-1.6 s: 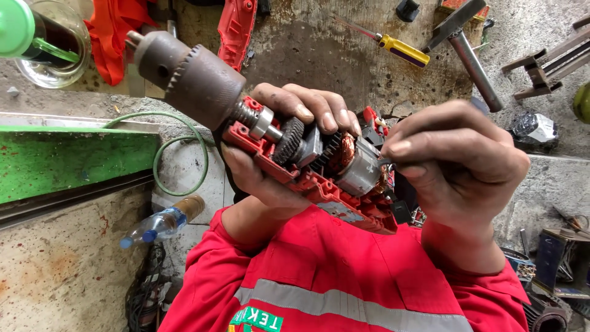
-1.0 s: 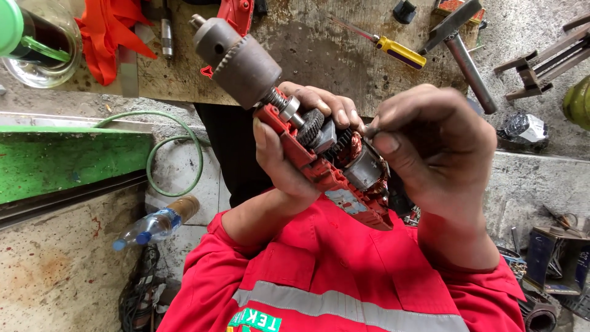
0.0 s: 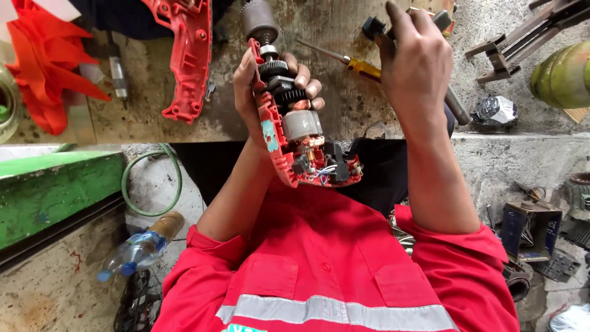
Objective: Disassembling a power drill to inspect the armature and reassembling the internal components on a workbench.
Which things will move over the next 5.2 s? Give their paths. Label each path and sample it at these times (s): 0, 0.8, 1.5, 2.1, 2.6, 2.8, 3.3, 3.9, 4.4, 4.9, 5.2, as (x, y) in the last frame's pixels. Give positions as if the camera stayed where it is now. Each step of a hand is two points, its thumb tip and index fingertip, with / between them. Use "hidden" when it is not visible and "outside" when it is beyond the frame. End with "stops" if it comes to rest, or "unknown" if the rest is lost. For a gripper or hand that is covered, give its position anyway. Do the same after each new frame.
opened red power drill with chuck and motor: (290, 111) (296, 109) (294, 107) (292, 107) (290, 105) (293, 106) (297, 103) (300, 103) (294, 102) (298, 106) (307, 108)
small black curved selector switch: (373, 28) (307, 67) (304, 70) (297, 66) (297, 63) (295, 63) (300, 61) (299, 57) (332, 46) (327, 54) (321, 59)
left hand: (247, 58)/(294, 69) (271, 62)/(313, 59) (266, 67)/(302, 64) (266, 76)/(298, 68) (269, 73)/(301, 67) (270, 71)/(301, 65) (270, 66)/(303, 62) (270, 65)/(303, 60) (262, 64)/(299, 57) (272, 62)/(314, 52) (303, 68)/(318, 65)
right hand: (380, 34)/(392, 8) (330, 68)/(324, 65) (330, 83)/(334, 71) (313, 87)/(319, 82) (316, 84)/(318, 80) (315, 85)/(309, 75) (313, 89)/(310, 72) (320, 77)/(305, 65) (344, 55)/(345, 44) (338, 59)/(337, 59) (334, 66)/(330, 70)

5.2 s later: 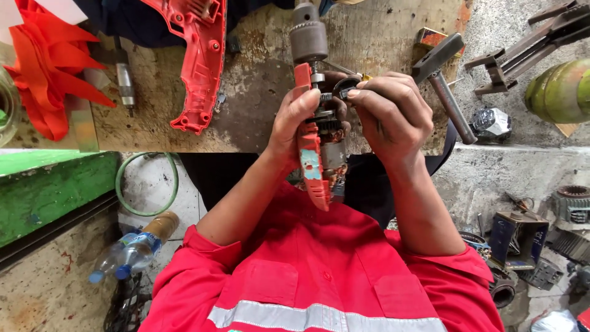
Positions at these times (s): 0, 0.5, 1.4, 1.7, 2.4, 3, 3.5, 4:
opened red power drill with chuck and motor: (318, 124) (314, 120) (318, 142) (326, 153) (333, 165) (336, 184) (338, 189) (328, 188)
small black curved selector switch: (346, 89) (339, 80) (360, 152) (387, 157) (386, 176) (372, 215) (417, 181) (393, 211)
left hand: (317, 85)/(332, 81) (314, 87)/(338, 72) (296, 97)/(324, 99) (310, 109)/(338, 111) (315, 132)/(339, 123) (313, 170)/(350, 154) (309, 151)/(350, 152) (308, 181)/(349, 165)
right hand: (351, 88)/(347, 92) (345, 80)/(348, 79) (360, 140)/(375, 139) (378, 145)/(401, 145) (372, 200)/(397, 159) (383, 231)/(393, 202) (423, 194)/(432, 169) (402, 225)/(413, 199)

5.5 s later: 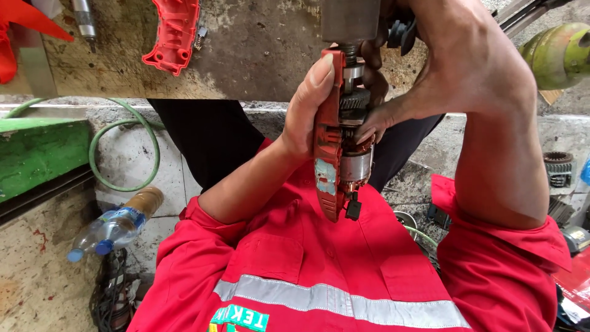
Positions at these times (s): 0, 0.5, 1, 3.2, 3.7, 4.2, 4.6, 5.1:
opened red power drill with chuck and motor: (344, 120) (350, 125) (356, 125) (358, 132) (363, 135) (343, 121) (337, 112) (334, 109)
small black curved selector switch: (402, 34) (408, 33) (415, 33) hidden hidden hidden (416, 138) (384, 149)
left hand: (333, 64)/(374, 72) (349, 56)/(376, 63) (353, 71)/(397, 80) (355, 74)/(381, 114) (360, 84)/(384, 119) (319, 63)/(364, 81) (310, 54)/(350, 47) (311, 54)/(351, 60)

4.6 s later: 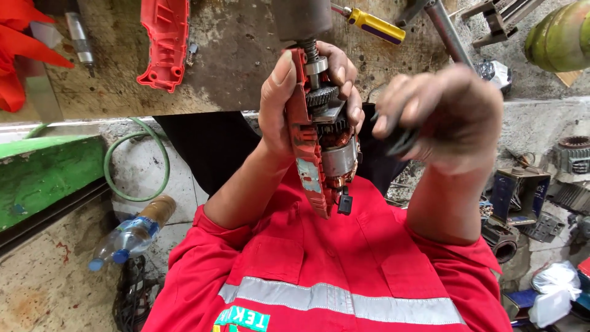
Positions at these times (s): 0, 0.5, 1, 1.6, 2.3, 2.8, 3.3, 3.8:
small black curved selector switch: (402, 143) (372, 155) (362, 150) (347, 154) (354, 160) (353, 148) (353, 145) (348, 162)
left hand: (291, 65)/(330, 54) (290, 66)/(332, 68) (291, 67)/(327, 59) (300, 95)/(341, 91) (301, 95)/(341, 91) (312, 93)/(346, 87) (312, 101)/(346, 92) (299, 134)/(339, 112)
right hand: (406, 152)/(409, 119) (368, 165)/(391, 139) (369, 164)/(387, 130) (357, 164)/(368, 138) (367, 170)/(376, 142) (361, 153)/(375, 130) (360, 146)/(375, 126) (354, 174)/(370, 154)

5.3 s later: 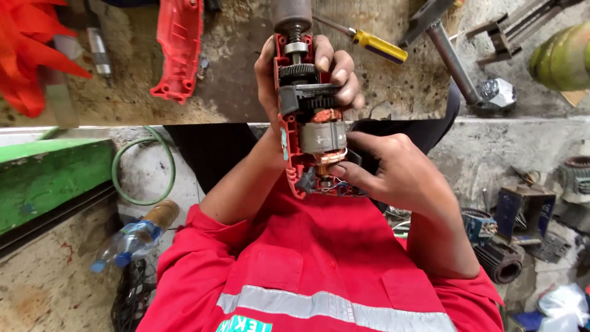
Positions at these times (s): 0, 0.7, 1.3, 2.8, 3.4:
opened red power drill with chuck and motor: (311, 111) (318, 87) (300, 91) (306, 75) (301, 74)
small black curved selector switch: (289, 98) (292, 65) (286, 53) (304, 29) (301, 28)
left hand: (271, 45)/(320, 72) outside/(297, 2) (309, 53)/(291, 21) (300, 19)/(287, 18) (294, 19)/(284, 19)
right hand: (333, 168)/(333, 141) (326, 139)/(341, 113) (301, 146)/(318, 123) (321, 36)/(316, 27) (317, 34)/(310, 24)

